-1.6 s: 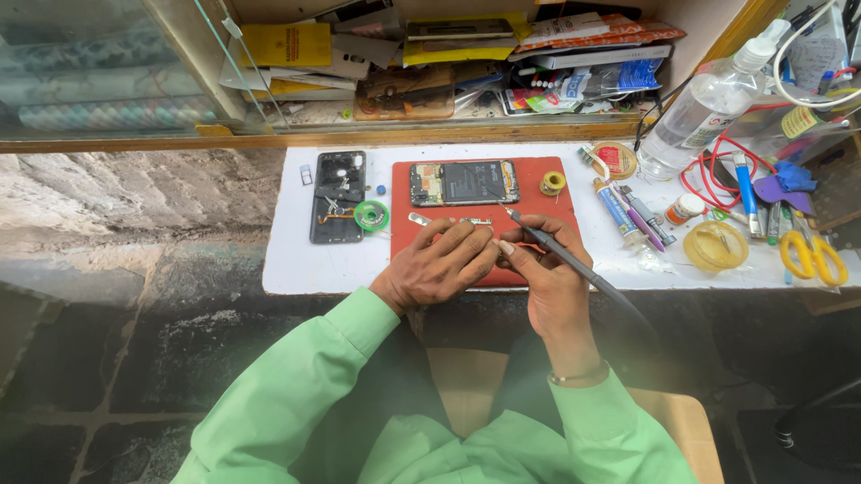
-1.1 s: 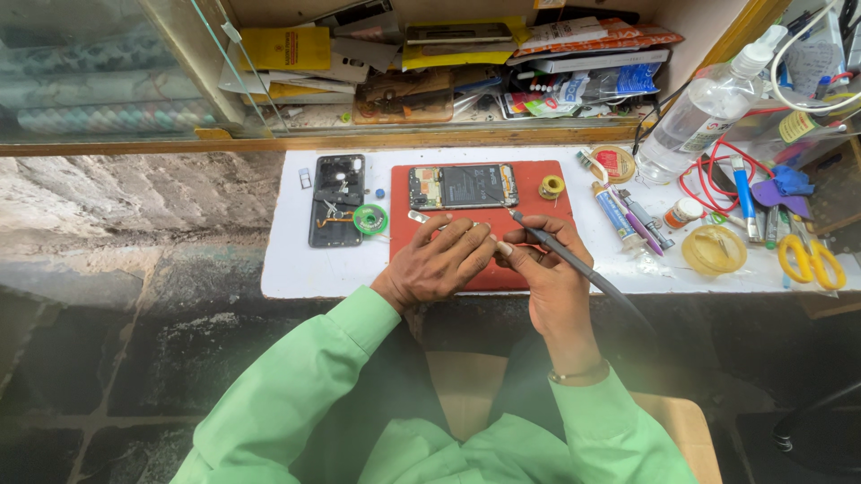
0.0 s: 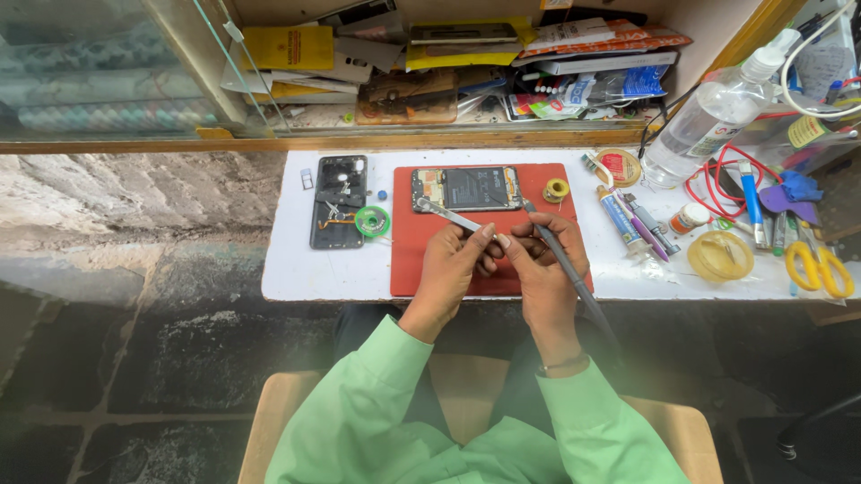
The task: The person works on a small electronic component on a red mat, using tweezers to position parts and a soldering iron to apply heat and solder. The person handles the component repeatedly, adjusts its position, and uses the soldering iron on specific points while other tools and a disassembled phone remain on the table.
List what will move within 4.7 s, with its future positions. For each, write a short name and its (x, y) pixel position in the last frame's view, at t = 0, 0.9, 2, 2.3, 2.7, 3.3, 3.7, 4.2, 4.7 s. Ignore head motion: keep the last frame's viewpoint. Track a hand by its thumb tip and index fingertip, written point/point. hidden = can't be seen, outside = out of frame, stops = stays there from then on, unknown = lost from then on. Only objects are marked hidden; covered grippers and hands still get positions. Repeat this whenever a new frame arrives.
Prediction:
black-handled soldering iron: (560, 254) (563, 291) (560, 304) stops
left hand: (487, 226)/(494, 237) (470, 222)/(470, 236) stops
right hand: (509, 240)/(531, 218) (540, 278)/(546, 264) (535, 290)/(539, 276) stops

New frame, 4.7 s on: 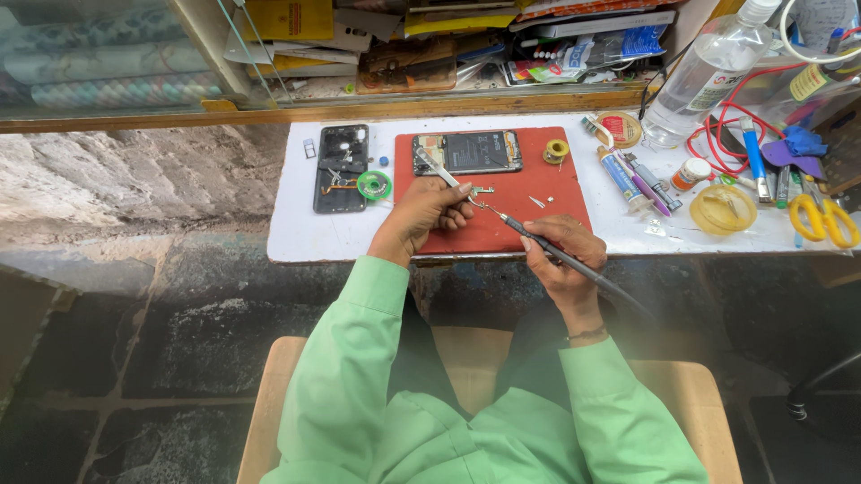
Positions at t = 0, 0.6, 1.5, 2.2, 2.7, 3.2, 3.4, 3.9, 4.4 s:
black-handled soldering iron: (554, 251) (555, 251) (644, 294) (548, 229) stops
right hand: (527, 239)/(531, 224) (528, 240)/(531, 225) (618, 279)/(625, 266) (528, 225)/(530, 211) stops

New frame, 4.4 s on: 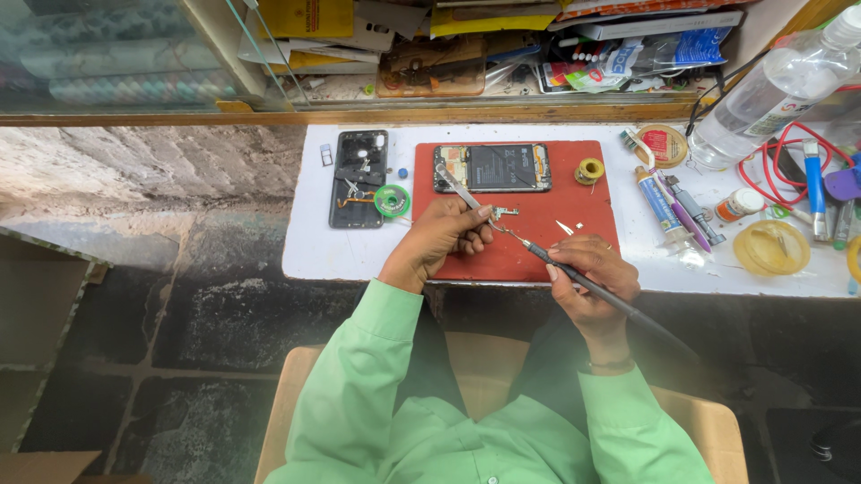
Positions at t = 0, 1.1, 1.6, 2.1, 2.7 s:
black-handled soldering iron: (576, 277) (576, 277) (804, 365) outside outside
silver metal tweezers: (467, 198) (467, 197) (465, 200) (467, 196) (431, 200)
left hand: (485, 207)/(485, 222) (485, 205)/(485, 222) (480, 208)/(480, 223) (479, 209)/(484, 223) (446, 213)/(453, 223)
right hand: (552, 267)/(556, 253) (555, 269)/(558, 255) (774, 349)/(781, 333) outside outside

